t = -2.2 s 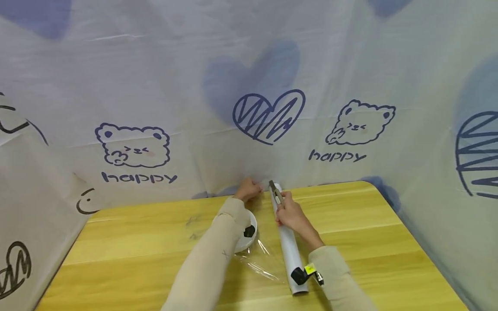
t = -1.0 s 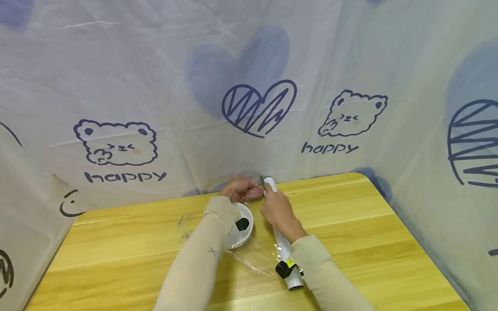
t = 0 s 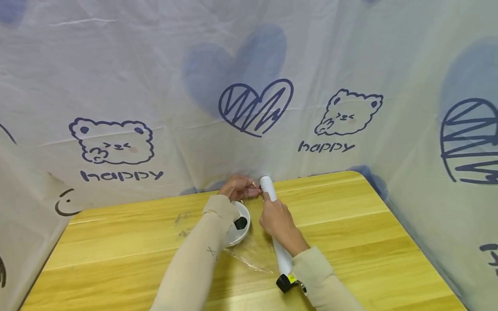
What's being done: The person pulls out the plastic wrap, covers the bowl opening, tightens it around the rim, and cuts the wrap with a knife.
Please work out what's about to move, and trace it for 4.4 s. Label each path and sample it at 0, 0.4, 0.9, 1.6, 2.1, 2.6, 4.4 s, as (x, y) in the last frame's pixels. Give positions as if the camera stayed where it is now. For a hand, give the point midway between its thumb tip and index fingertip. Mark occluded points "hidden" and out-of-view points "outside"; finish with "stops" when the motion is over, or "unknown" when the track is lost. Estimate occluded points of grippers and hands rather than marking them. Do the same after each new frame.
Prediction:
grey and white utility knife: (261, 194) (262, 197) (264, 208) (267, 224) (268, 233) (269, 248) (313, 283)
right hand: (263, 202) (265, 205) (265, 212) (268, 222) (269, 233) (271, 248) (312, 279)

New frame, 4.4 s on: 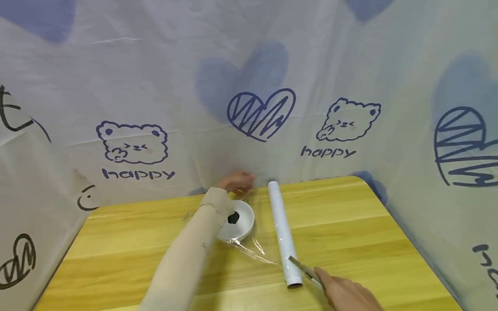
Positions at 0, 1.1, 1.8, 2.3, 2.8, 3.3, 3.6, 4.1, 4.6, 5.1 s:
grey and white utility knife: (311, 275) (344, 215) (350, 223) (346, 219) (343, 222) stops
clear plastic wrap sheet: (256, 237) (249, 239) (249, 239) (249, 239) (249, 239) (249, 239) (249, 239) (242, 240) stops
left hand: (251, 180) (219, 218) stops
right hand: (311, 273) (333, 201) (342, 209) (339, 208) (337, 211) (323, 204) (260, 238) (252, 243) (254, 247) (245, 244)

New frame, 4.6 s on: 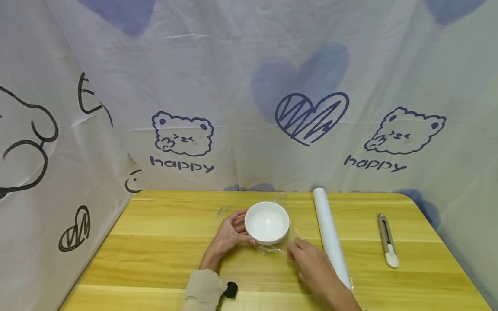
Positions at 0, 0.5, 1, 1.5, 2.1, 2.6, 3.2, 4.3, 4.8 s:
clear plastic wrap sheet: (279, 242) (275, 242) (271, 242) (281, 235) (283, 231) (284, 229) (284, 228) (285, 231) (287, 232)
right hand: (289, 252) (278, 248) (276, 250) (288, 223) (287, 227) (286, 226) (278, 231) (292, 227) (295, 230)

